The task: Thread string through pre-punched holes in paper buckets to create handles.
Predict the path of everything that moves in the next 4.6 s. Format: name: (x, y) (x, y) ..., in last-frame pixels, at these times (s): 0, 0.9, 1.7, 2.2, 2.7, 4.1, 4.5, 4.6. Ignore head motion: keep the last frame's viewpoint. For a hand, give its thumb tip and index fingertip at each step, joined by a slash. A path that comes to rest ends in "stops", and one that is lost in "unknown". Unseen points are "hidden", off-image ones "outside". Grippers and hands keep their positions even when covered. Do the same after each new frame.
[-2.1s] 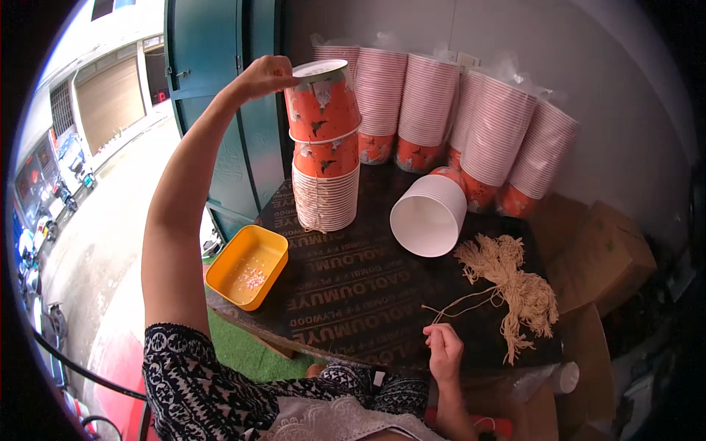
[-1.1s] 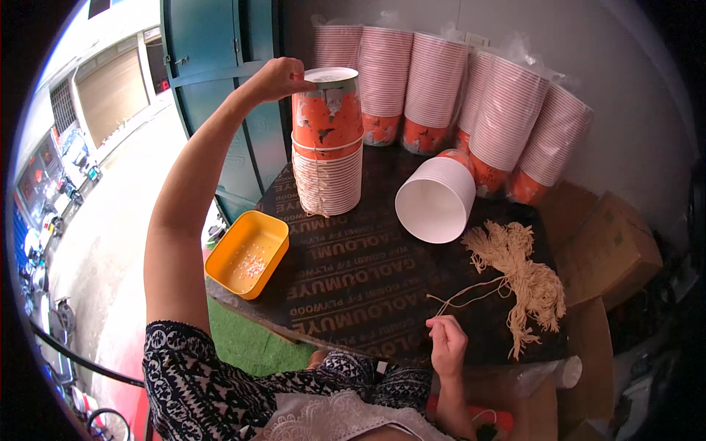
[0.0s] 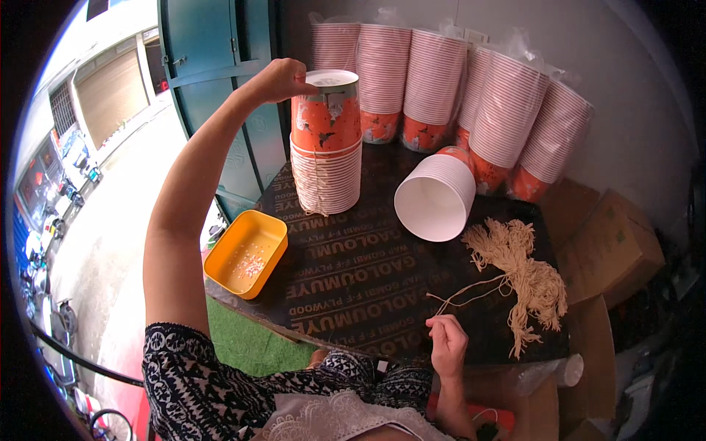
orange patterned paper bucket: (430, 207) (430, 207) (433, 206) (439, 208) (442, 210) (391, 282) stops
left hand: (315, 92)/(301, 84) (312, 97)/(296, 89) (414, 179)/(416, 167) (414, 184)/(417, 178) (409, 196)/(423, 171) (390, 314)/(405, 285) (388, 319)/(399, 298) (387, 320)/(394, 306)
right hand: (437, 323)/(430, 324) (434, 323)/(429, 323) (430, 322)/(426, 321) (430, 323)/(425, 322) (428, 324)/(425, 322) (440, 319)/(422, 306) (420, 322)/(414, 308) (412, 325)/(410, 309)

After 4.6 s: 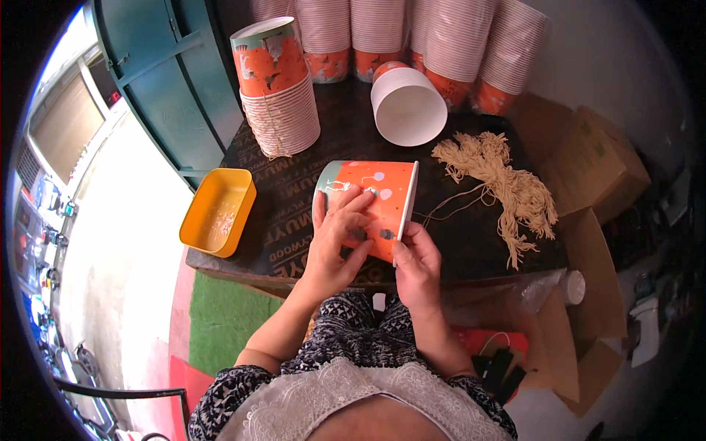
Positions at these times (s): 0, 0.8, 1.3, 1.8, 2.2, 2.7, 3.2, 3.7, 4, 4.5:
orange patterned paper bucket: (368, 206) (380, 205) (390, 205) (394, 205) (394, 206) (379, 205) (360, 200) (353, 193) stops
piece of beige string: (453, 213) (453, 213) (453, 213) (453, 213) (453, 213) (453, 213) (453, 213) (453, 213) (468, 206) (449, 228)
left hand: (367, 242)/(369, 222) (377, 255)/(373, 245) (376, 252)/(374, 244) (378, 252)/(374, 245) (376, 253)/(373, 247) (374, 256)/(370, 248) (204, 210)/(202, 208) (196, 214)/(197, 198) (229, 214)/(233, 198) (334, 270)/(332, 268)
right hand: (394, 242)/(389, 226) (380, 257)/(383, 241) (379, 259)/(384, 249) (380, 261)/(386, 251) (380, 262)/(385, 252) (380, 261)/(385, 253) (379, 238)/(373, 229) (440, 208)/(439, 203) (422, 213)/(422, 208) (395, 260)/(399, 258)

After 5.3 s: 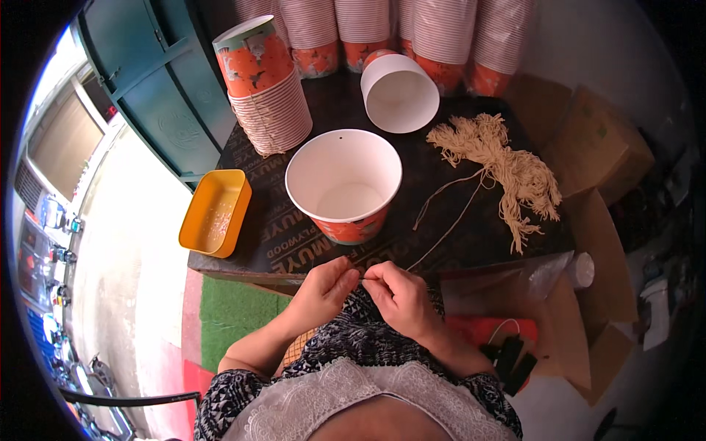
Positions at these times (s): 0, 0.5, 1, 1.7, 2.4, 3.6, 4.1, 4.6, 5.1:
piece of beige string: (441, 239) (448, 242) (451, 244) (452, 238) (452, 237) (450, 232) (439, 229) (417, 198) (411, 189)
left hand: (356, 275)/(349, 284) (306, 249)/(304, 242) (336, 244)/(336, 232) (323, 244)/(315, 229) (347, 223)/(369, 199) (379, 227)/(379, 231) (381, 229)/(382, 219) (379, 224)/(376, 214) (380, 225)/(378, 214)
right hand: (366, 282)/(372, 278) (377, 281)/(380, 282) (394, 255)/(395, 262) (390, 244)/(393, 250) (384, 237)/(387, 240) (382, 237)/(382, 238) (405, 249)/(402, 248) (399, 213)/(395, 187) (393, 208)/(394, 201)

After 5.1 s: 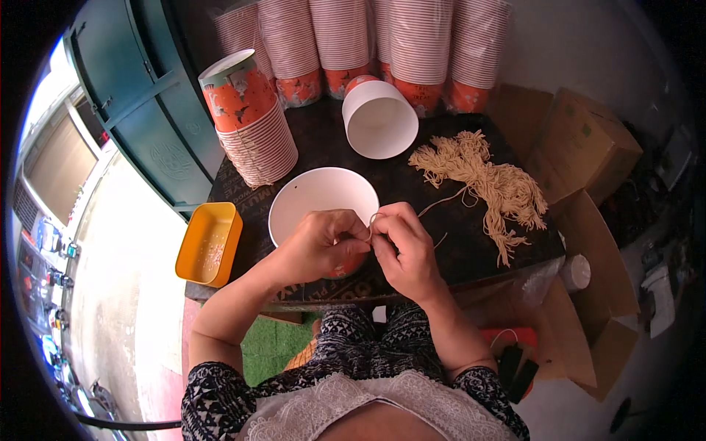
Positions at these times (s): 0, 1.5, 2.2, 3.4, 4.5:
piece of beige string: (381, 222) (378, 223) (380, 219) (376, 233) (374, 236)
left hand: (363, 251)/(361, 241) (355, 231)/(349, 224) (354, 233)/(351, 226) (357, 248)/(354, 240) (350, 257)/(349, 251)

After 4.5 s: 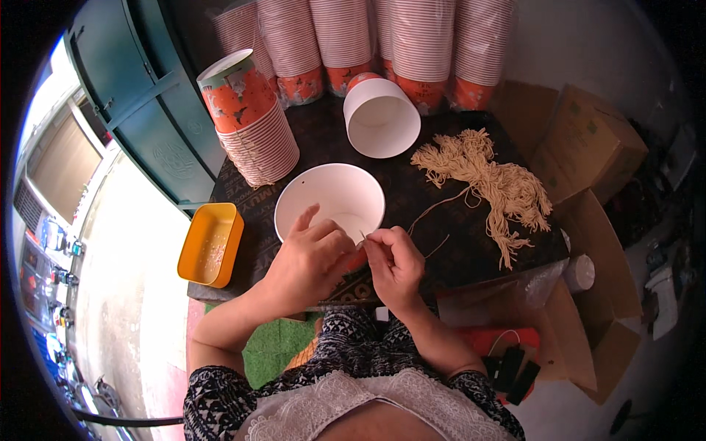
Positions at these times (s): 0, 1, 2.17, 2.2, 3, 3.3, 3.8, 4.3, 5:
orange patterned paper bucket: (330, 215) (330, 215) (330, 215) (330, 215) (343, 247) (347, 254) (311, 218) stops
piece of beige string: (373, 239) (368, 239) (397, 241) (397, 241) (400, 223) (398, 215) (382, 221) (384, 221) (367, 221)
left hand: (348, 260)/(347, 255) (347, 239)/(351, 232) (342, 250)/(343, 252) (341, 249)/(342, 252) (277, 247)/(311, 230) (287, 281)/(299, 283) (323, 260)/(335, 241) (392, 292)/(389, 280) (358, 294)/(355, 292)
right hand: (364, 242)/(371, 239) (368, 243)/(362, 246) (421, 224)/(419, 217) (419, 225)/(418, 216) (390, 223)/(391, 233) (398, 201)/(393, 205) (453, 223)/(433, 229) (449, 221)/(432, 229) (367, 285)/(363, 278)

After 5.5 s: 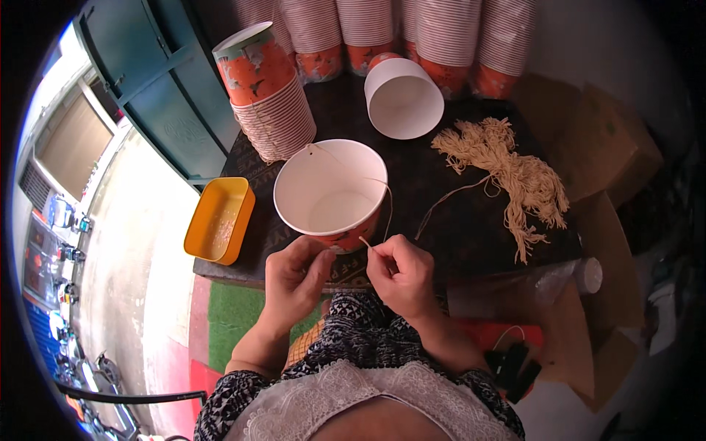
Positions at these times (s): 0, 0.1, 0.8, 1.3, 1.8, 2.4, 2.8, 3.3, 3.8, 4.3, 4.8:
left hand: (329, 253)/(334, 252) (328, 255)/(331, 256) (330, 259)/(329, 264) (322, 254)/(325, 256) (343, 224)/(354, 214) (351, 214)/(350, 215) (366, 220)/(366, 222) (373, 225)/(369, 220) (373, 219)/(371, 214) (371, 210)/(370, 207) (375, 220)/(372, 211)
right hand: (369, 252)/(378, 259) (366, 251)/(378, 258) (364, 243)/(373, 251) (359, 239)/(369, 244) (356, 234)/(364, 235) (374, 234)/(379, 230) (381, 231)/(383, 224) (387, 227)/(389, 226) (388, 211)/(387, 200) (381, 220)/(384, 216) (387, 209)/(388, 203)

